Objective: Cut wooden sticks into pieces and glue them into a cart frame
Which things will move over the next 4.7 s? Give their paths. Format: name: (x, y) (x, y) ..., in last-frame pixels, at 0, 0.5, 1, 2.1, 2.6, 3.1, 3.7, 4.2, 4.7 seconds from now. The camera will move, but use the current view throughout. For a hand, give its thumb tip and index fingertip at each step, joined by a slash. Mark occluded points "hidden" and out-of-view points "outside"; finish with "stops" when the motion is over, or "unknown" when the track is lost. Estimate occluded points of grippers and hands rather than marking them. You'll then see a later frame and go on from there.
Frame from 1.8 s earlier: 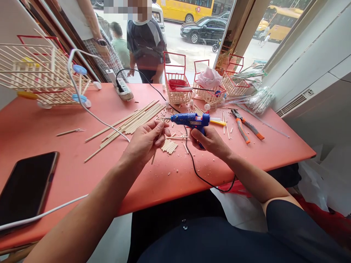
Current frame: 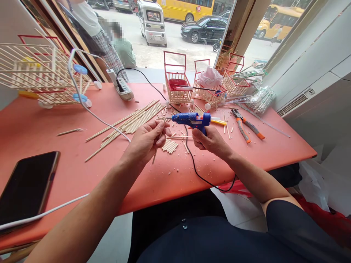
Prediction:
blue hot glue gun: (195, 121) (194, 121) (194, 122) (195, 123) (194, 123) (195, 123) (197, 126) (252, 122) (250, 131)
left hand: (172, 121)/(168, 127) (172, 120)/(169, 127) (172, 121)/(169, 128) (175, 124)/(170, 128) (175, 124)/(170, 128) (173, 122)/(170, 128) (169, 120)/(165, 127) (174, 128)/(171, 130) (172, 125)/(170, 130)
right hand: (189, 128)/(197, 138) (188, 130)/(198, 138) (187, 130)/(198, 139) (186, 131)/(197, 139) (186, 133)/(197, 139) (189, 133)/(198, 139) (190, 135)/(194, 134) (246, 129)/(254, 123) (248, 135)/(252, 128)

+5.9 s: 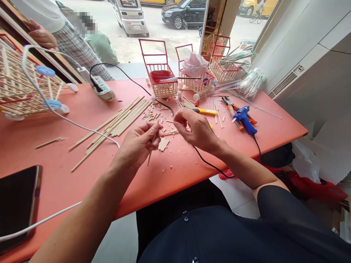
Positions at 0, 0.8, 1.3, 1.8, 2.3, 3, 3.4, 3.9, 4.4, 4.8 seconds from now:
left hand: (167, 125)/(161, 129) (173, 128)/(167, 132) (174, 128)/(167, 132) (174, 129)/(166, 133) (175, 129)/(167, 132) (174, 129)/(166, 130) (175, 130)/(166, 131) (174, 128)/(167, 129) (168, 128)/(165, 123) (168, 128)/(166, 124)

